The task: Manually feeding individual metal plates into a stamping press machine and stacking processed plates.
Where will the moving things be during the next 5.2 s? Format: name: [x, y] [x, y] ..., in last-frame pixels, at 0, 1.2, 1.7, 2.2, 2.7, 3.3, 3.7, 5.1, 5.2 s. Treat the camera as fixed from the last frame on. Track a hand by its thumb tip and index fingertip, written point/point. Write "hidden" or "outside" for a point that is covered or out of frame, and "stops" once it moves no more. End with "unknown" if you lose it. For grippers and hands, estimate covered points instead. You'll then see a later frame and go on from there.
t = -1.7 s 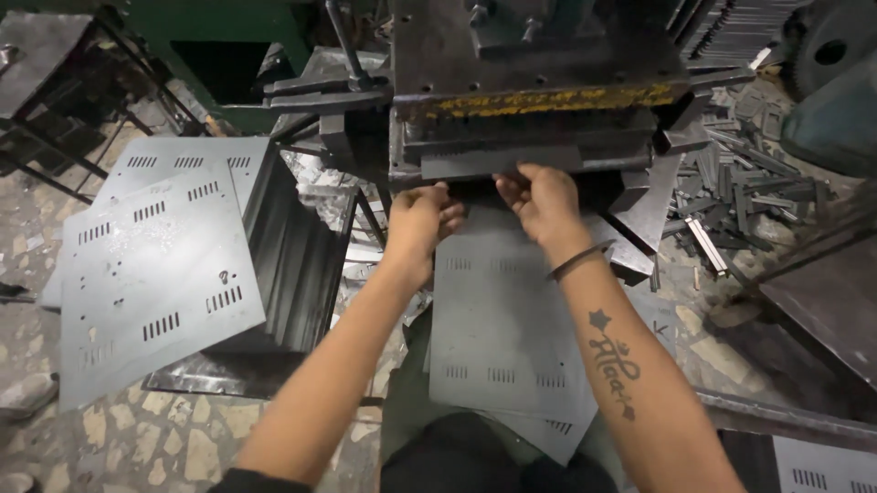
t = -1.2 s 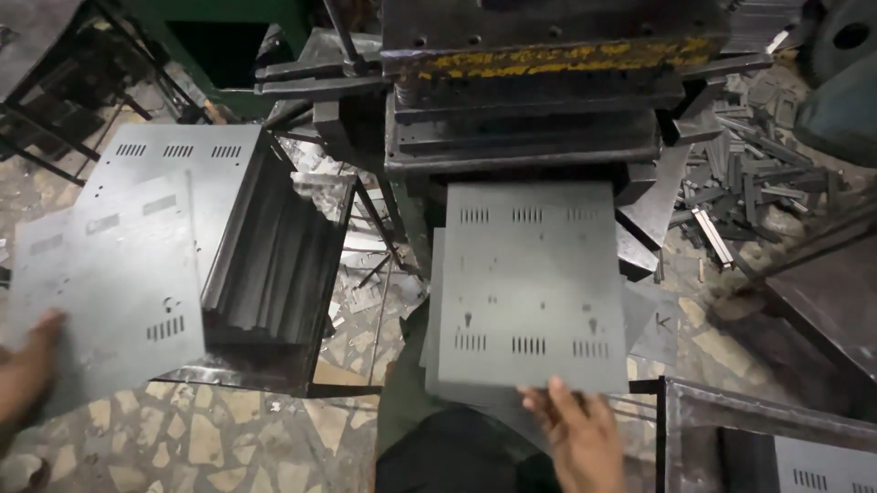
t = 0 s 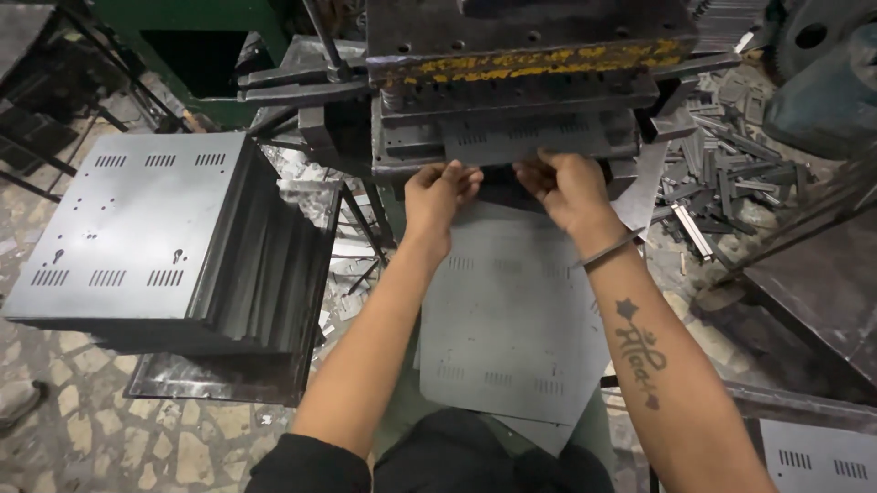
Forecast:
slotted grey metal plate: [523, 137] [488, 146] [488, 165] [506, 305] [497, 314] [497, 314] [497, 314] hidden hidden
slotted grey metal plate: [133, 219] [133, 219] [130, 255] [286, 274] [510, 156] [482, 137] [478, 133] [498, 298] [475, 305]
slotted grey metal plate: hidden hidden hidden [119, 214] [119, 214] [119, 214] [119, 214] [321, 293] [383, 287]
left hand: [455, 163]/[461, 167] [235, 111]/[251, 133] [75, 290]/[13, 326] [173, 329]/[192, 326] [439, 179]/[440, 183] [410, 160]/[415, 163] [378, 163]/[386, 171] [231, 328]/[241, 326] [295, 311]/[312, 317]
right hand: [545, 147]/[542, 151] [505, 155]/[499, 154] [507, 220]/[498, 225] [530, 399]/[510, 417] [538, 179]/[536, 185] [505, 148]/[511, 152] [500, 145]/[506, 149] [539, 398]/[531, 394] [533, 413]/[521, 435]

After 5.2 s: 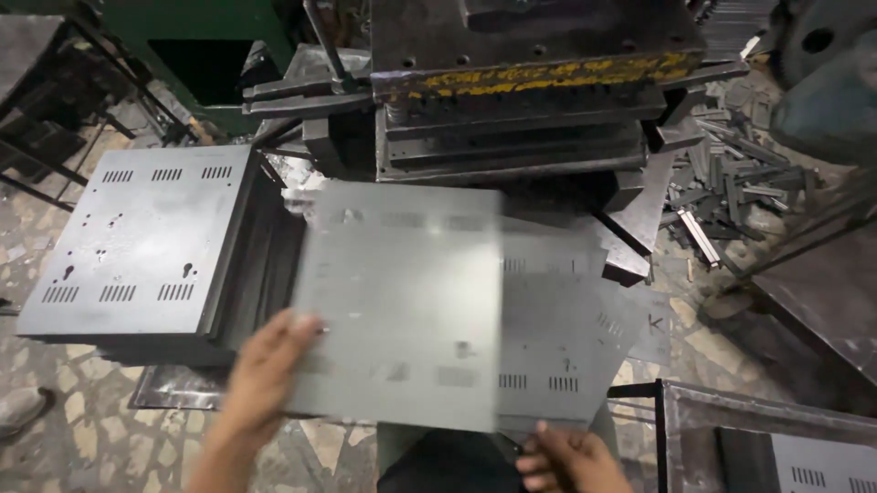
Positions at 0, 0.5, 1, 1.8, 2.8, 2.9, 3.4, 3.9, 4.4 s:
slotted grey metal plate: [397, 301] [513, 167] [502, 147] [490, 152] [486, 153] [489, 155] [516, 271] [496, 338] [496, 338]
slotted grey metal plate: [143, 234] [143, 234] [143, 234] [143, 234] [152, 245] [154, 246] [183, 277] [513, 217] [520, 146]
left hand: [309, 324]/[325, 330] [445, 178]/[438, 187] [428, 171]/[434, 173] [67, 183]/[58, 207] [114, 319]/[81, 356] [108, 334]/[118, 360] [94, 393]/[129, 415] [445, 267]/[459, 263] [454, 168]/[464, 177]
right hand: [545, 428]/[532, 450] [544, 194]/[538, 198] [527, 159]/[526, 164] [515, 164]/[509, 171] [515, 165]/[509, 164] [518, 166]/[509, 166] [550, 374]/[545, 372] [548, 298]/[529, 303] [544, 159]/[542, 163]

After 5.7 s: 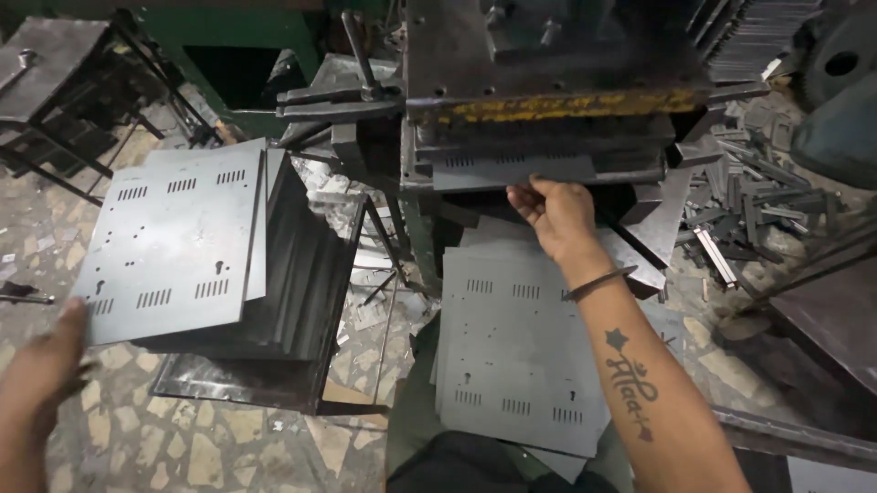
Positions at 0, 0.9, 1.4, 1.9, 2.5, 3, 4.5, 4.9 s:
slotted grey metal plate: [513, 170] [513, 188] [521, 341] [521, 341] [521, 341] [521, 341] [521, 341] hidden
slotted grey metal plate: [171, 240] [283, 257] [359, 269] [540, 170] [519, 162] [510, 163] [531, 294] [509, 337]
slotted grey metal plate: hidden [168, 238] [168, 238] [168, 238] [168, 238] [168, 238] hidden [514, 233]
right hand: [538, 179]/[531, 182] [544, 236]/[532, 244] [537, 445]/[523, 430] [568, 200]/[568, 209] [542, 169]/[542, 173] [532, 173]/[530, 177] [566, 390]/[553, 390] [537, 324]/[527, 316]

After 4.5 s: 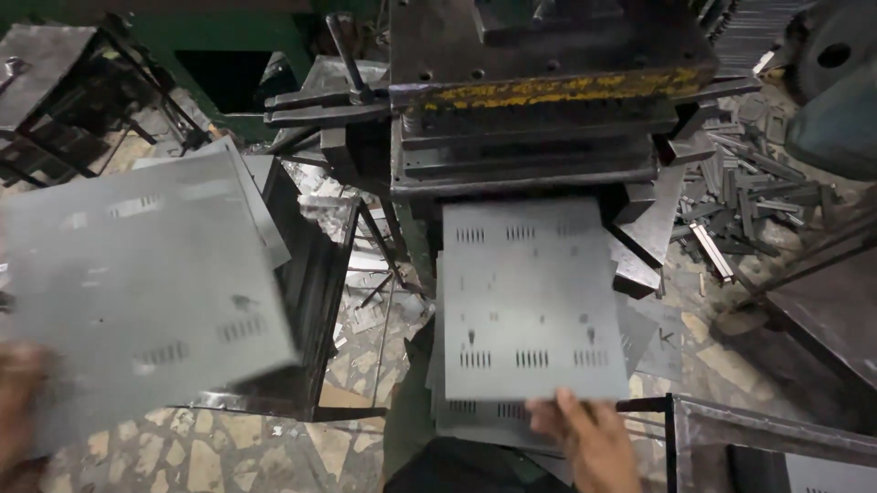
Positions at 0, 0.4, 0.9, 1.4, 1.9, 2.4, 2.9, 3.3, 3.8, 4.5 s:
slotted grey metal plate: [529, 297] [508, 343] [508, 343] [508, 343] [508, 343] [508, 343] [508, 343] hidden hidden hidden
slotted grey metal plate: hidden [510, 237] [524, 157] [502, 158] [502, 157] [504, 165] [506, 202] [523, 332] [513, 345] [513, 345]
slotted grey metal plate: hidden [166, 244] [166, 244] [166, 244] [166, 244] [166, 244] [106, 303] [306, 289] [522, 185] [506, 156]
right hand: [567, 392]/[554, 393] [536, 327]/[526, 320] [549, 167]/[550, 169] [525, 167]/[526, 172] [524, 167]/[526, 173] [529, 167]/[529, 168] [537, 273]/[534, 276] [562, 423]/[548, 446] [555, 221]/[551, 228] [531, 168]/[528, 171]

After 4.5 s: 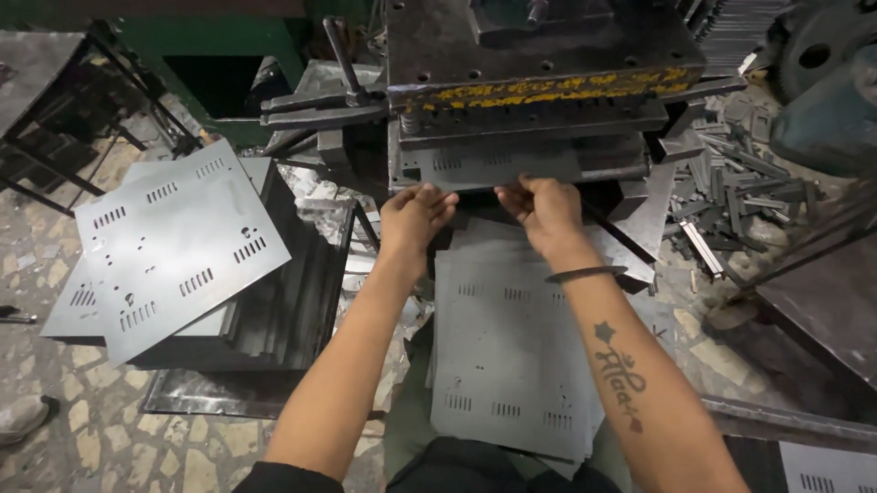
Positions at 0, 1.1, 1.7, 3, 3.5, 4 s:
slotted grey metal plate: [499, 163] [497, 172] [526, 308] [516, 354] stops
slotted grey metal plate: [180, 242] [108, 315] [231, 302] [507, 162] [499, 168] [497, 176]
slotted grey metal plate: hidden [155, 243] [155, 243] [155, 243] [155, 243] [172, 246]
left hand: [426, 184]/[427, 187] [57, 401]/[62, 404] [159, 427]/[158, 382] [434, 180]/[434, 183] [339, 187]/[356, 187] [113, 261]/[65, 277]
right hand: [524, 175]/[521, 178] [522, 175]/[516, 181] [561, 404]/[554, 414] [526, 172]/[528, 174] [520, 174]/[525, 181] [521, 177]/[515, 183]

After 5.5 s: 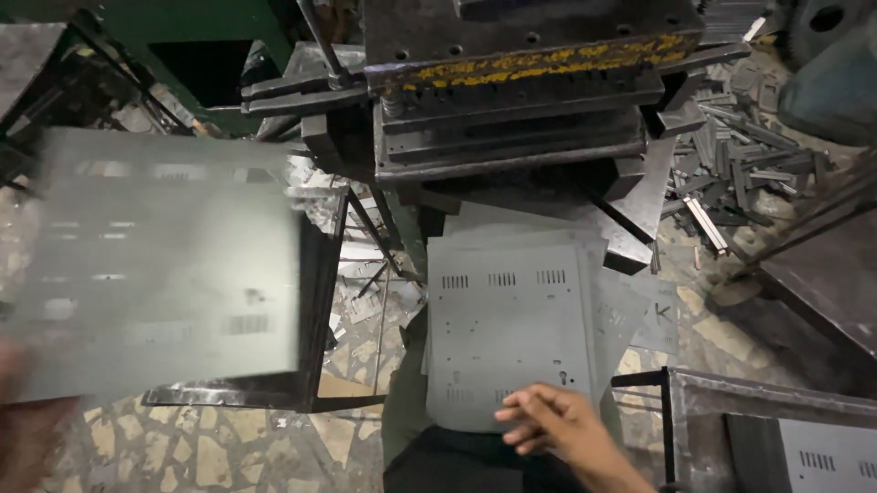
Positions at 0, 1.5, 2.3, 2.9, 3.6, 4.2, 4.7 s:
slotted grey metal plate: hidden [480, 144] [483, 150] [508, 280] [496, 337] stops
slotted grey metal plate: hidden [128, 288] [128, 288] [102, 309] [501, 184] [500, 141] [481, 149]
right hand: [523, 398]/[504, 404] [504, 154]/[508, 156] [504, 150]/[506, 152] [553, 368]/[554, 372] [539, 230]/[520, 245] [528, 145]/[530, 152] [507, 150]/[510, 160]

